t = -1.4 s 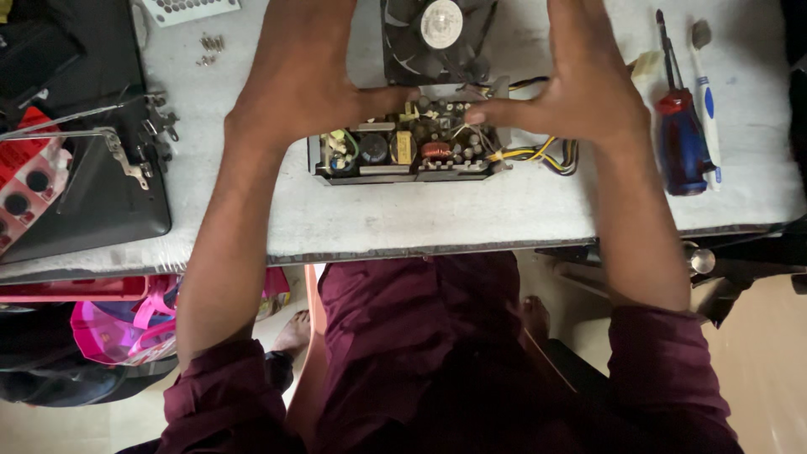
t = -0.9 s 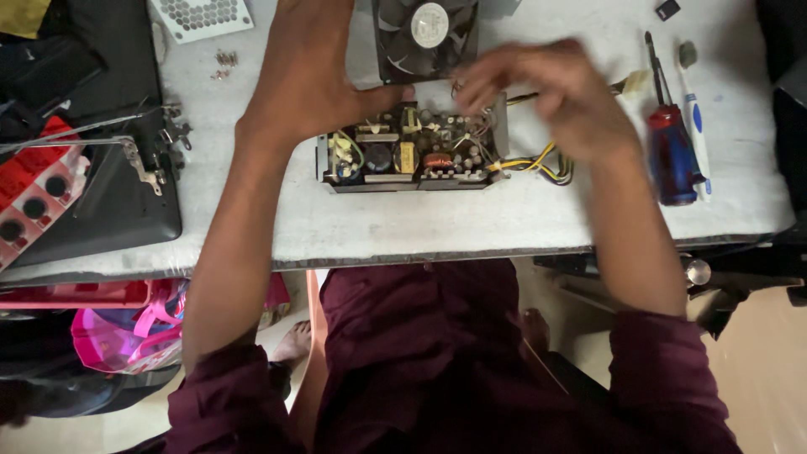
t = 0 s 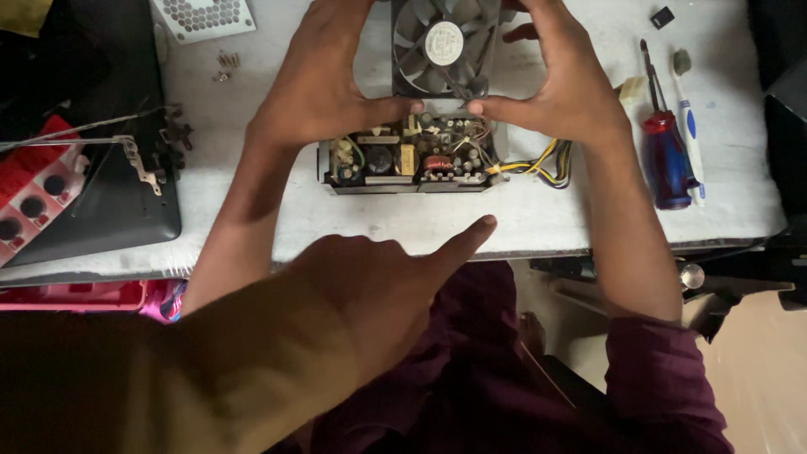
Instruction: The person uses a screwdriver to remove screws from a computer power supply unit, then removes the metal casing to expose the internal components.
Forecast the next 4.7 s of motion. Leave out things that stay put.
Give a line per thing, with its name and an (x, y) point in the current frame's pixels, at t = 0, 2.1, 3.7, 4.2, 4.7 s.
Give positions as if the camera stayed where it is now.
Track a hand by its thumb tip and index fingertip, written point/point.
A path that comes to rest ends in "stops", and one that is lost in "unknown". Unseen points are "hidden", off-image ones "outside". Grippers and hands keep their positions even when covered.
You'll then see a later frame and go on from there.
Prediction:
black cooling fan with metal cover: (443, 44) (444, 51) hidden hidden (464, 63)
open power supply unit with circuit board and wires: (409, 151) (409, 151) (409, 151) (417, 182) (419, 197)
right hand: (473, 109)/outside (473, 114)/(507, 9) unknown

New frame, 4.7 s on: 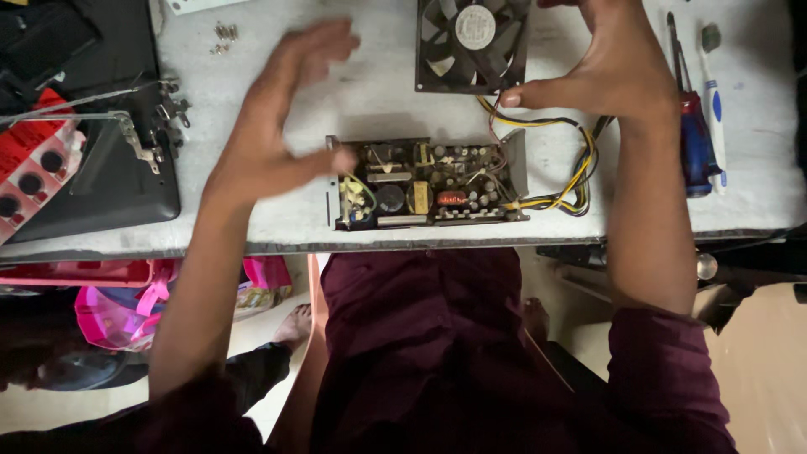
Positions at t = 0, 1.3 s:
black cooling fan with metal cover: (474, 30) (429, 49)
left hand: (363, 166)/(333, 34) (325, 247)/(306, 131)
right hand: (508, 100)/outside (471, 115)/outside

